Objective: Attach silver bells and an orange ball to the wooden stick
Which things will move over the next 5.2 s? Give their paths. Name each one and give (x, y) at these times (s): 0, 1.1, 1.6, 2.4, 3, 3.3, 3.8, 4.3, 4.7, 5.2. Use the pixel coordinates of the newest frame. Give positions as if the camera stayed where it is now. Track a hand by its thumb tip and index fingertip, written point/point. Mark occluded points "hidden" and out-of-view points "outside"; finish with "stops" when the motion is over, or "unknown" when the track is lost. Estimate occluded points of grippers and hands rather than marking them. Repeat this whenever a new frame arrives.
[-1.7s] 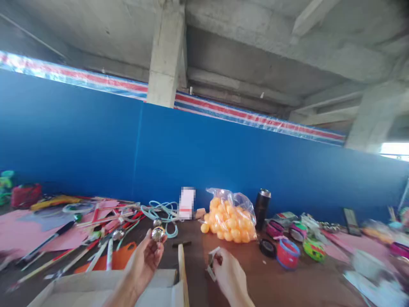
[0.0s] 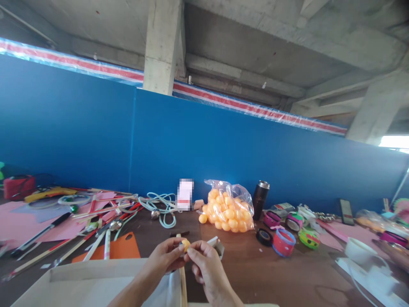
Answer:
orange ball covered with silver studs: (185, 246) (184, 247) (185, 247) (185, 250) (166, 229) (167, 229) (164, 227) (159, 226) (159, 225) (154, 223)
small hammer with wooden handle: (183, 274) (183, 274) (183, 274) (183, 274) (178, 260) (180, 259) (180, 260) (182, 259) (185, 261) (172, 244)
left hand: (186, 244)/(188, 242) (187, 244)/(189, 244) (188, 247)/(191, 248) (187, 249)/(190, 244) (164, 229)/(165, 225) (164, 231)/(165, 226) (160, 229)/(163, 225) (154, 227)/(161, 226) (154, 226)/(160, 225) (152, 225)/(153, 221)
right hand: (190, 246)/(191, 250) (189, 247)/(192, 252) (187, 248)/(190, 253) (187, 248)/(191, 254) (182, 288)/(185, 273) (183, 274)/(184, 272) (183, 278)/(184, 268) (188, 284)/(186, 261) (186, 271)/(181, 263) (178, 272)/(179, 239)

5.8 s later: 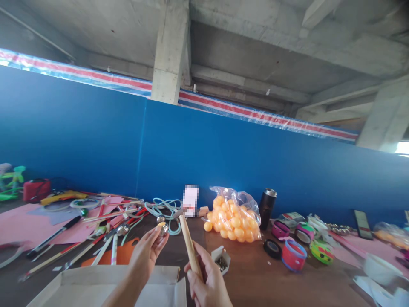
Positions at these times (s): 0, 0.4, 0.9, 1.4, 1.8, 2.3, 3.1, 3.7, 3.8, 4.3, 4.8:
orange ball covered with silver studs: (163, 229) (163, 230) (163, 232) (161, 236) (162, 239) (162, 239) (161, 239) (159, 238) (157, 237) stops
small hammer with wooden handle: (190, 246) (190, 245) (188, 247) (186, 248) (186, 248) (186, 249) (186, 248) (185, 248) (181, 250) (175, 257) (178, 253)
left hand: (160, 230)/(160, 228) (161, 230)/(163, 229) (160, 229)/(162, 230) (160, 230)/(164, 230) (162, 229)/(166, 232) (164, 231)/(165, 235) (163, 232)/(165, 234) (157, 225)/(163, 230) (156, 226)/(161, 230) (157, 227)/(158, 233) (154, 227)/(157, 231)
right hand: (188, 269)/(191, 243) (188, 268)/(192, 242) (187, 271)/(191, 244) (185, 274)/(188, 246) (185, 274)/(187, 246) (185, 276)/(187, 247) (185, 274)/(187, 247) (184, 277)/(186, 248) (183, 282)/(183, 250) (185, 292)/(177, 258) (185, 289)/(181, 254)

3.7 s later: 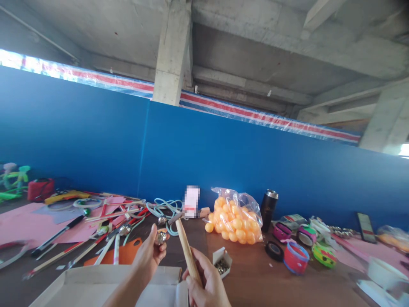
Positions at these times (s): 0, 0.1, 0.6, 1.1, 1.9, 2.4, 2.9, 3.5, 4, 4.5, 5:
small hammer with wooden handle: (187, 249) (183, 251) (177, 257) (180, 254) (178, 258) (177, 257) (177, 257) (177, 257) (177, 258) (190, 250) (188, 254)
left hand: (159, 226)/(165, 231) (158, 226)/(163, 231) (159, 227)/(160, 233) (156, 227)/(159, 232) (158, 227)/(160, 234) (158, 228)/(159, 235) (158, 228)/(160, 235) (158, 228)/(160, 235) (158, 228)/(160, 234) (170, 232)/(170, 238) (168, 231)/(167, 239)
right hand: (186, 278)/(188, 248) (185, 283)/(185, 250) (187, 293)/(178, 258) (187, 290)/(182, 255) (188, 293)/(179, 260) (189, 294)/(178, 262) (189, 294)/(178, 263) (188, 293)/(178, 262) (187, 294)/(177, 264) (193, 275)/(190, 251) (191, 279)/(186, 256)

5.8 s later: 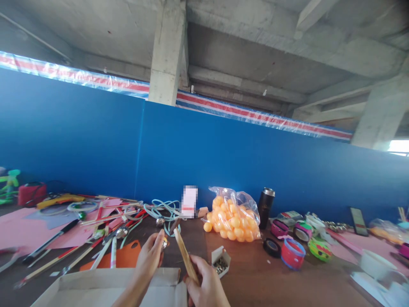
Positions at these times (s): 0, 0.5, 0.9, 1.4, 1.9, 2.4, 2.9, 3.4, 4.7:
orange ball covered with silver studs: (164, 243) (165, 244) (167, 244) (163, 241) (158, 240) (155, 241) (156, 241) (155, 242) (158, 241)
small hammer with wooden handle: (185, 256) (186, 256) (183, 256) (180, 256) (178, 257) (176, 258) (176, 259) (175, 259) (179, 258)
left hand: (165, 233)/(165, 241) (167, 234)/(167, 244) (170, 235)/(169, 246) (163, 232)/(164, 239) (158, 231)/(160, 239) (154, 230)/(158, 237) (155, 230)/(157, 239) (154, 230)/(157, 239) (161, 230)/(160, 238)
right hand: (187, 278)/(184, 257) (188, 277)/(184, 257) (184, 281)/(181, 260) (184, 286)/(180, 261) (184, 287)/(178, 263) (184, 293)/(176, 266) (184, 291)/(176, 266) (185, 293)/(177, 269) (185, 288)/(178, 266)

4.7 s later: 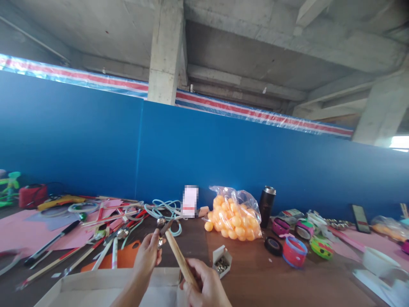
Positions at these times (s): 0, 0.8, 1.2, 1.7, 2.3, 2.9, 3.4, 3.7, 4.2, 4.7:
orange ball covered with silver studs: (159, 241) (159, 242) (168, 243) (155, 240) (154, 242) (153, 241) (154, 242) (156, 241) (176, 253) (176, 254)
small hammer with wooden handle: (180, 258) (181, 258) (180, 269) (183, 253) (178, 256) (184, 258) (195, 269) (198, 278) stops
left hand: (161, 230)/(161, 238) (163, 232)/(162, 237) (172, 235)/(171, 241) (155, 229)/(158, 234) (155, 230)/(158, 234) (152, 230)/(156, 233) (154, 229)/(157, 232) (157, 229)/(159, 233) (178, 240)/(179, 249) (177, 242)/(179, 250)
right hand: (186, 288)/(179, 266) (188, 287)/(180, 271) (187, 288)/(179, 275) (187, 275)/(184, 260) (186, 283)/(180, 264) (192, 280)/(185, 269) (201, 274)/(198, 272) (223, 256)/(221, 266) (224, 262)/(222, 259) (222, 263)/(220, 263)

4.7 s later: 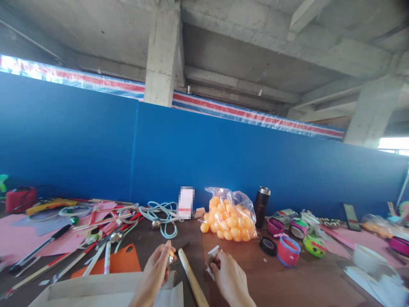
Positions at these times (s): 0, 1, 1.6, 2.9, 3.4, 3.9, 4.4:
orange ball covered with silver studs: (171, 257) (169, 269) (188, 243) (181, 249) (183, 248) (193, 242) (198, 246)
left hand: (172, 244)/(174, 252) (171, 258)/(171, 264) (188, 235)/(189, 238) (182, 241)/(182, 243) (183, 238)/(187, 241) (193, 242)/(196, 232) (202, 252)/(199, 233)
right hand: (217, 265)/(215, 264) (219, 262)/(215, 259) (226, 255)/(223, 261) (223, 255)/(221, 260) (213, 245)/(213, 253) (210, 246)/(209, 253) (213, 246)/(211, 256)

